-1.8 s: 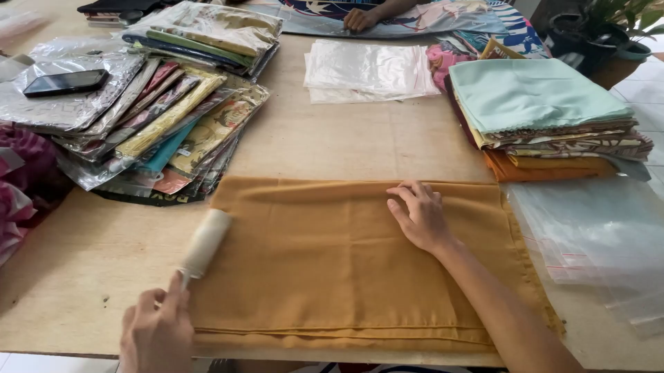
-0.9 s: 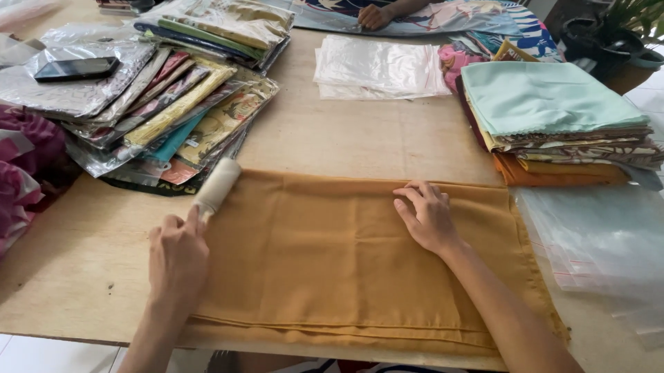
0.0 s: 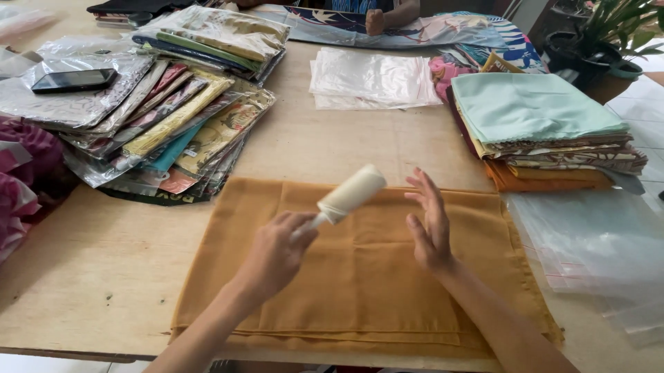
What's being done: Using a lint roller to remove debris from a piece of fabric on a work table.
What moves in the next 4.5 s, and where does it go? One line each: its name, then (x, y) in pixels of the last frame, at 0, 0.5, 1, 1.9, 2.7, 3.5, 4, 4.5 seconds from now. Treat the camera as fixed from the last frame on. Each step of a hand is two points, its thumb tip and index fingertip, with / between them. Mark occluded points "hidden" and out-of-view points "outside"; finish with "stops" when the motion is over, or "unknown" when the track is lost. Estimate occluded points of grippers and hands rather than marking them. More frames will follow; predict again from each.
white lint roller: (344, 200) (388, 178) (454, 198) (260, 185) (274, 174) (324, 191) (378, 192) (428, 193)
left hand: (314, 233)/(319, 221) (370, 219)/(367, 203) (367, 219)/(365, 192) (209, 178)/(196, 162) (219, 186)/(194, 165) (224, 192)/(197, 169) stops
right hand: (411, 215)/(422, 172) (396, 221)/(376, 207) (411, 204)/(397, 199) (292, 196)/(286, 184) (303, 184)/(299, 176) (352, 198)/(348, 189) (407, 203)/(402, 194) (463, 212)/(458, 199)

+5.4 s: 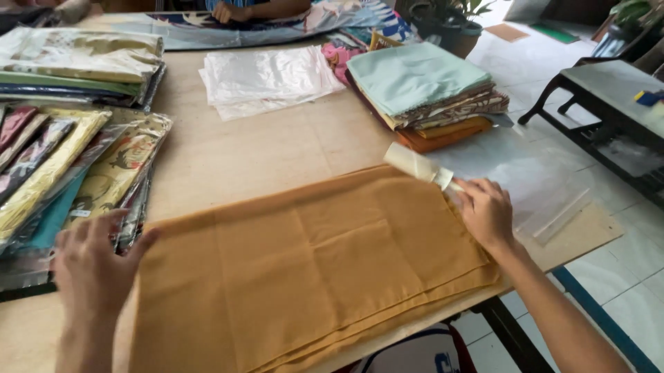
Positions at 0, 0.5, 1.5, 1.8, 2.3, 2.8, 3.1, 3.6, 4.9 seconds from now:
white lint roller: (421, 168) (419, 207) (454, 218) (467, 249) (470, 259) (449, 278) (425, 304) (354, 336) (189, 369)
left hand: (157, 237)/(122, 214) (347, 228)/(324, 178) (255, 234)/(243, 204) (254, 233)/(242, 204) (250, 234)/(237, 203) (238, 234)/(235, 213) (172, 249)/(161, 247) (165, 248)/(132, 258) outside
right hand: (461, 194)/(456, 181) (445, 239)/(443, 224) (473, 254)/(476, 242) (492, 291)/(493, 274) (513, 269)/(500, 251) (481, 278)/(470, 270) (453, 290)/(440, 288) (385, 312)/(372, 313) (245, 354)/(229, 347)

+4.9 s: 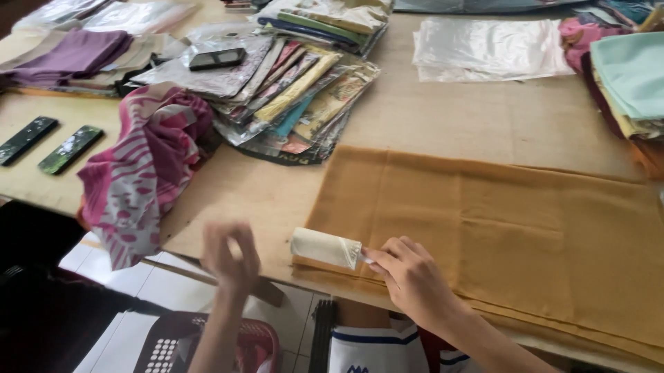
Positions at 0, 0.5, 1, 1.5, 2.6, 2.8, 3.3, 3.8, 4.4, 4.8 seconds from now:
white lint roller: (335, 251) (342, 211) (368, 135) (374, 263) (416, 235) (420, 269) (439, 153) (456, 254) (465, 176) (481, 172)
left hand: (236, 227)/(245, 234) (337, 294)/(326, 263) (331, 288)/(323, 263) (358, 306)/(361, 281) (400, 322)/(400, 280) (409, 321)/(405, 283) (412, 321)/(403, 283) (458, 349)/(456, 298) (461, 351)/(457, 298) (469, 356)/(465, 303)
right hand: (373, 265)/(365, 253) (379, 217)/(375, 216) (395, 147)/(388, 140) (415, 279)/(405, 262) (463, 247)/(447, 238) (461, 283)/(451, 270) (472, 165)/(464, 158) (505, 265)/(491, 258) (505, 186)/(495, 181) (520, 185)/(512, 176)

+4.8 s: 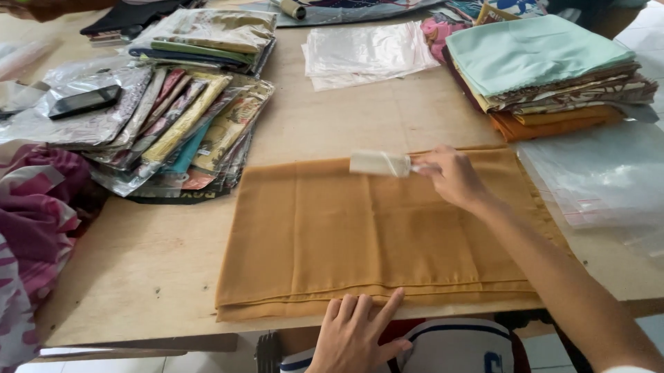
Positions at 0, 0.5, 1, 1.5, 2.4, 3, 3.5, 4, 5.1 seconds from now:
white lint roller: (388, 165) (425, 246) (402, 146) (464, 265) (454, 171) (481, 206) (475, 153) (531, 229) (577, 255)
left hand: (413, 341)/(398, 292) (414, 338)/(393, 284) (410, 333)/(392, 283) (463, 344)/(451, 276) (473, 342)/(462, 279) (494, 344)/(470, 279) (497, 334)/(469, 278) (530, 324)/(510, 270) (544, 306)/(563, 273)
right hand: (421, 169)/(414, 162) (466, 245)/(456, 243) (429, 151)/(425, 143) (506, 266)/(489, 254) (488, 171)/(483, 165) (516, 205)/(507, 202) (501, 160)/(501, 149) (567, 221)/(556, 221) (618, 256)/(602, 247)

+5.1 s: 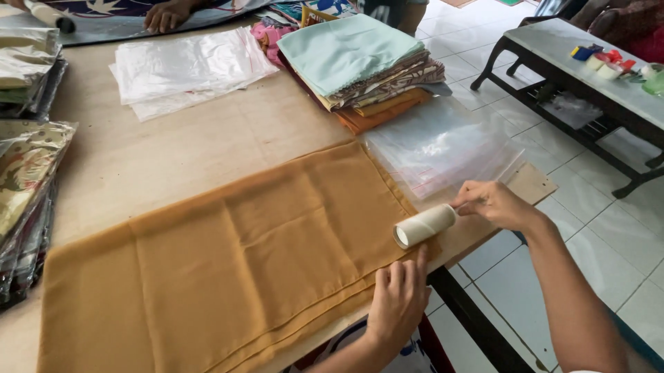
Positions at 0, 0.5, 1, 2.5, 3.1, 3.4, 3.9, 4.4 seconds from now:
white lint roller: (433, 222) (373, 142) (371, 156) (396, 275) (349, 273) (340, 299) outside (236, 329)
left hand: (421, 279)/(426, 246) (426, 281)/(410, 241) (429, 295)/(393, 257) (108, 280)/(106, 251) (105, 284)/(99, 253) (105, 282)/(98, 255) (91, 279)/(96, 257) (77, 281)/(77, 262)
right hand: (458, 213)/(447, 209) (396, 142)/(392, 135) (395, 180)/(394, 166) (425, 255)/(411, 255) (385, 260)/(371, 258) (374, 281)/(355, 277) (360, 332)/(341, 347) (280, 314)/(266, 313)

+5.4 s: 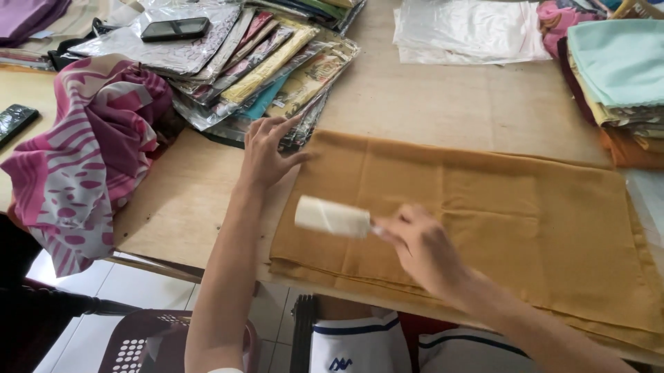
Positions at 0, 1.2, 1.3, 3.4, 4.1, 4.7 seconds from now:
white lint roller: (343, 220) (483, 208) (616, 183) outside stops
folded mustard-yellow fabric: (460, 222) (460, 222) (460, 222) (460, 222) (435, 234) (465, 60)
left hand: (311, 155)/(298, 117) (309, 162)/(294, 119) (317, 155)/(303, 117) (306, 144)/(305, 131) (322, 140)/(319, 137) outside
right hand: (383, 235)/(379, 226) (558, 253)/(524, 234) (652, 222)/(658, 210) (589, 341)/(558, 353) (597, 180)/(600, 173) outside

